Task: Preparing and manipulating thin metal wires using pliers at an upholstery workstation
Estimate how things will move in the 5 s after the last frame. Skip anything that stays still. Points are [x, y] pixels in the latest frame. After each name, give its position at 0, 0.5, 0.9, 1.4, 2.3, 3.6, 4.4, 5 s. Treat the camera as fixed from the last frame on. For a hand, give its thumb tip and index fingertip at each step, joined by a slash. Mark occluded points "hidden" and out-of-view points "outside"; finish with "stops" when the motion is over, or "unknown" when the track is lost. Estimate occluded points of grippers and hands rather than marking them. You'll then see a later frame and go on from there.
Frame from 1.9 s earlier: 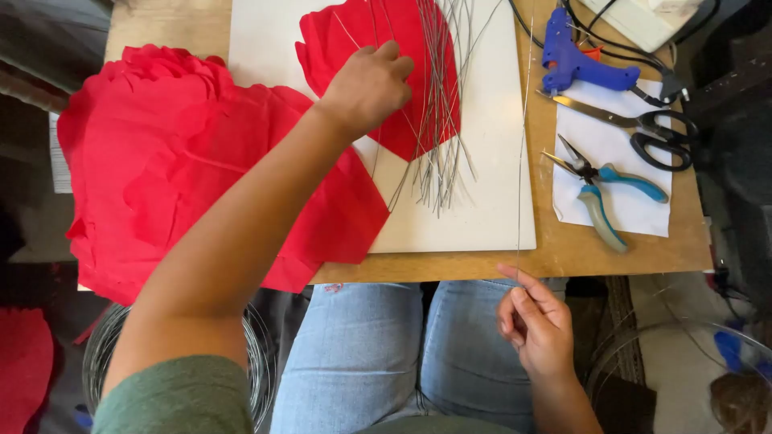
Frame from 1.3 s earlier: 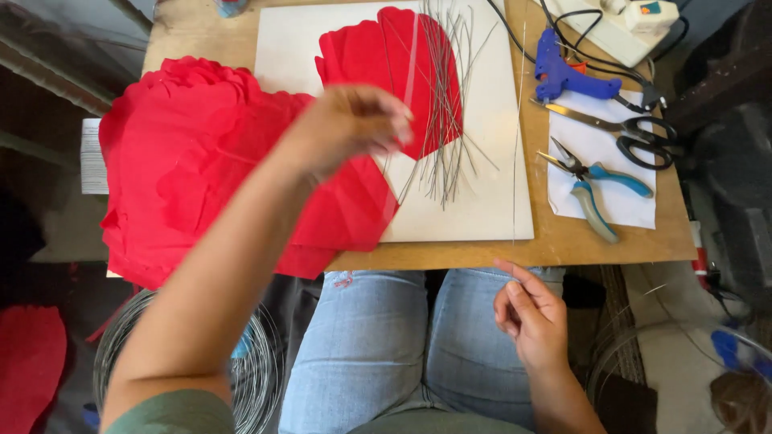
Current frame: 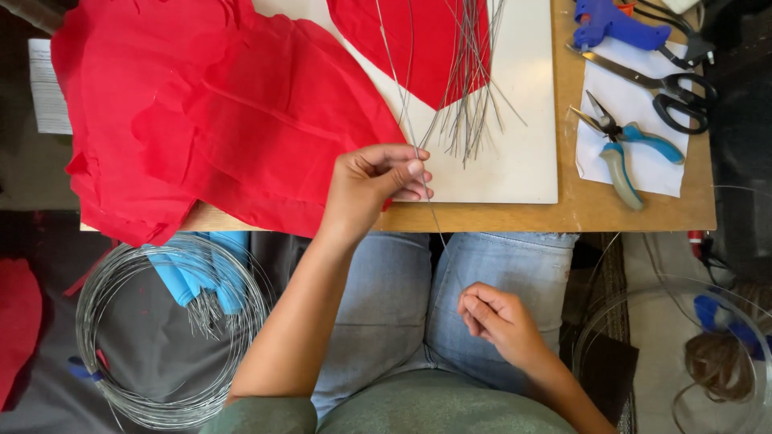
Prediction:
short thin wire piece: [401, 102] [421, 182] [429, 188] [464, 209] [481, 226] [480, 226] [476, 206] [484, 231]
thin metal wire strand: [413, 133] [428, 203] [438, 209] [470, 223] [485, 239] [476, 236] [476, 206] [487, 241]
left hand: [419, 164]/[425, 156] [413, 162]/[415, 154] [421, 171]/[422, 164] [451, 181]/[449, 175] [469, 186]/[472, 174] [480, 177]/[482, 164] [472, 160]/[467, 148] [472, 167]/[468, 152]
right hand: [466, 303]/[460, 317] [477, 327]/[475, 343] [498, 320]/[482, 306] [491, 277]/[491, 279] [487, 116]/[459, 91] [475, 135]/[464, 135] [468, 192]/[481, 199] [470, 213]/[479, 204]

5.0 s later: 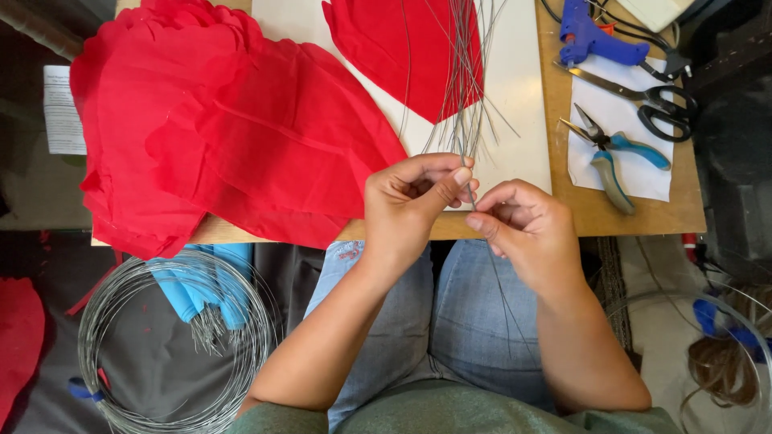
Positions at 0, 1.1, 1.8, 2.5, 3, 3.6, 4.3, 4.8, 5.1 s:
short thin wire piece: [485, 235] [466, 224] [486, 215] [479, 226] [473, 211] [501, 211] [477, 216] [463, 208] [456, 204]
thin metal wire strand: [489, 245] [467, 230] [487, 223] [481, 233] [476, 218] [500, 215] [479, 221] [467, 213] [461, 210]
left hand: [472, 174]/[468, 161] [466, 171]/[461, 161] [474, 214]/[470, 202] [482, 222]/[481, 218] [475, 204]/[473, 199] [488, 248]/[490, 245] [487, 234]/[485, 229] [474, 219]/[473, 216] [464, 213]/[465, 212]
right hand: [471, 219]/[479, 210] [454, 220]/[466, 215] [471, 189]/[486, 185] [477, 182]/[481, 167] [475, 244]/[481, 247] [490, 221]/[494, 218] [505, 232]/[501, 216] [484, 257]/[488, 254] [485, 261]/[484, 255]

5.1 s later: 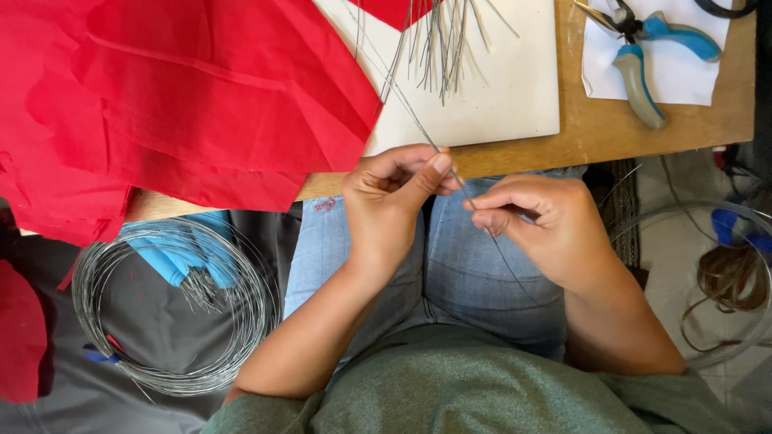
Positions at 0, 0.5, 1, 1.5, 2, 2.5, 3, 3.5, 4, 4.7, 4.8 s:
blue-handled needle-nose pliers: [633, 34] [633, 34] [633, 34] [633, 34] [633, 34] [640, 36] [586, 326] [531, 290] [544, 284] [552, 280] [552, 277]
short thin wire piece: [434, 147] [386, 150] [306, 281] [334, 285] [344, 282] [460, 265] [456, 258] [443, 269] [435, 256] [440, 246] [443, 246]
thin metal wire strand: [440, 154] [390, 153] [305, 269] [469, 278] [462, 273] [469, 273] [479, 262] [494, 280] [504, 283] [512, 281] [512, 279]
left hand: [443, 161]/[445, 157] [437, 213]/[427, 225] [443, 293]/[455, 299] [452, 287]/[476, 286] [444, 281]/[473, 279] [448, 283]/[478, 281] [458, 272]/[490, 266] [478, 290]/[513, 286] [489, 288]/[525, 285] [497, 284]/[539, 283] [495, 281]/[537, 280]
right hand: [474, 215]/[474, 207] [476, 229]/[475, 234] [462, 290]/[470, 297] [496, 278]/[486, 285] [563, 156]/[551, 132] [632, 65]/[662, 68] [615, 340]/[572, 332] [542, 316]/[509, 287] [548, 312]/[520, 300] [540, 309]/[524, 255] [539, 303]/[521, 260]

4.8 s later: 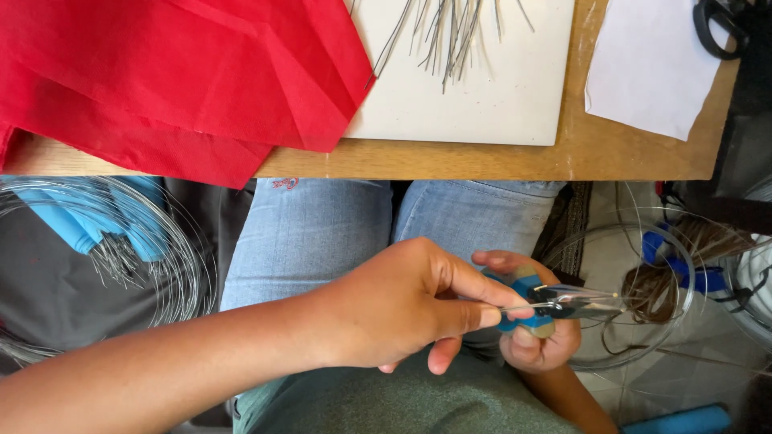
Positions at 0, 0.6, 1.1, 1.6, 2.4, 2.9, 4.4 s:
blue-handled needle-nose pliers: [539, 303] [500, 263] [512, 270] [448, 290] [706, 102] [671, 61] [674, 62]
short thin wire piece: [504, 309] [481, 96] outside outside stops
thin metal wire strand: [510, 309] [474, 258] outside hidden hidden hidden hidden
long thin wire from coil: hidden [540, 233] [556, 243] [429, 276] [424, 219] [434, 196] [388, 169]
left hand: [495, 311]/[535, 312] [452, 270]/[475, 257] [435, 188]/[429, 195] [473, 289]/[480, 282] [359, 181]/[385, 196] [402, 134]/[403, 161] [363, 99]/[348, 72]
right hand: [522, 328]/[504, 277] [465, 257]/[470, 251] [478, 272]/[482, 264] [419, 298]/[429, 275] [697, 119]/[690, 118] [624, 100]/[676, 62] [431, 248]/[408, 263]

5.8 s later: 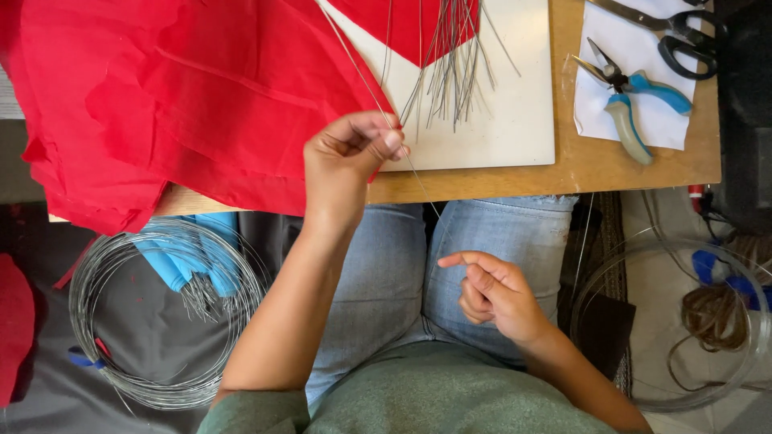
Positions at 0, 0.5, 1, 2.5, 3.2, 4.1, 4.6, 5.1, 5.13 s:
long thin wire from coil: [410, 163] [461, 116] [474, 93] [417, 159] [442, 145] [473, 135] [475, 150] [436, 126] [435, 126]
left hand: [398, 135]/[390, 118] [451, 70]/[447, 50] [480, 49]/[476, 22] outside outside [471, 106]/[469, 104] [473, 123]/[470, 118] [408, 9]/[409, 12] [408, 8]/[409, 11]
right hand: [473, 268]/[444, 260] [490, 197]/[465, 171] [480, 171]/[453, 158] [452, 283]/[435, 292] [458, 265]/[436, 269] [483, 226]/[479, 189] [483, 211]/[471, 177] [465, 245]/[456, 214] [463, 245]/[455, 213]

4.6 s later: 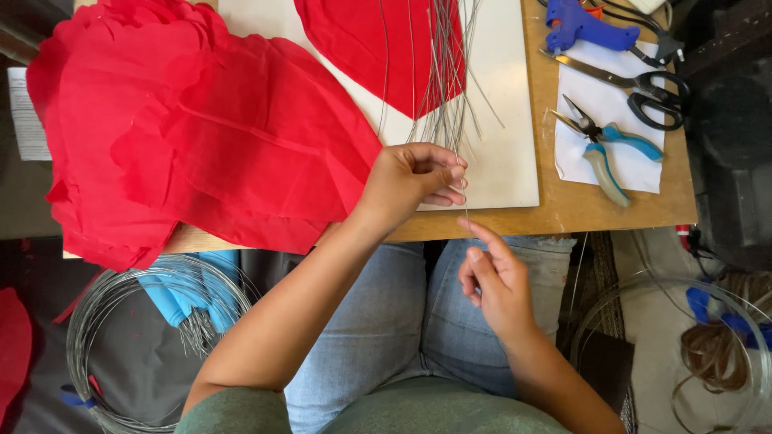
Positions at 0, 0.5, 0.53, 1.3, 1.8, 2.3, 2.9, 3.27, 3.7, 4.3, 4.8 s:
short thin wire piece: [413, 60] [413, 60] [413, 60] [413, 60] [415, 48] [447, 169] [418, 233] [455, 262] [465, 256] [452, 259] [449, 250]
long thin wire from coil: [464, 193] [428, 172] [428, 172] [512, 118] [503, 113] [465, 192] [430, 245] [461, 267] [472, 265] [461, 267] [458, 258]
left hand: [461, 170]/[459, 165] [401, 75]/[403, 77] [402, 74]/[402, 76] [421, 80]/[390, 78] [406, 82]/[402, 80] [470, 230]/[467, 228] [418, 193]/[424, 177] [444, 216]/[459, 207] [463, 221]/[477, 211] [456, 218]/[471, 208] [443, 200]/[459, 185]
right hand: [473, 249]/[462, 218] [458, 281]/[450, 251] [457, 282]/[448, 251] [516, 244]/[515, 211] [514, 235]/[507, 205] [478, 263]/[469, 241] [452, 307]/[445, 292] [511, 224]/[492, 202] [453, 142]/[427, 139] [433, 160]/[426, 147] [467, 171]/[474, 156]

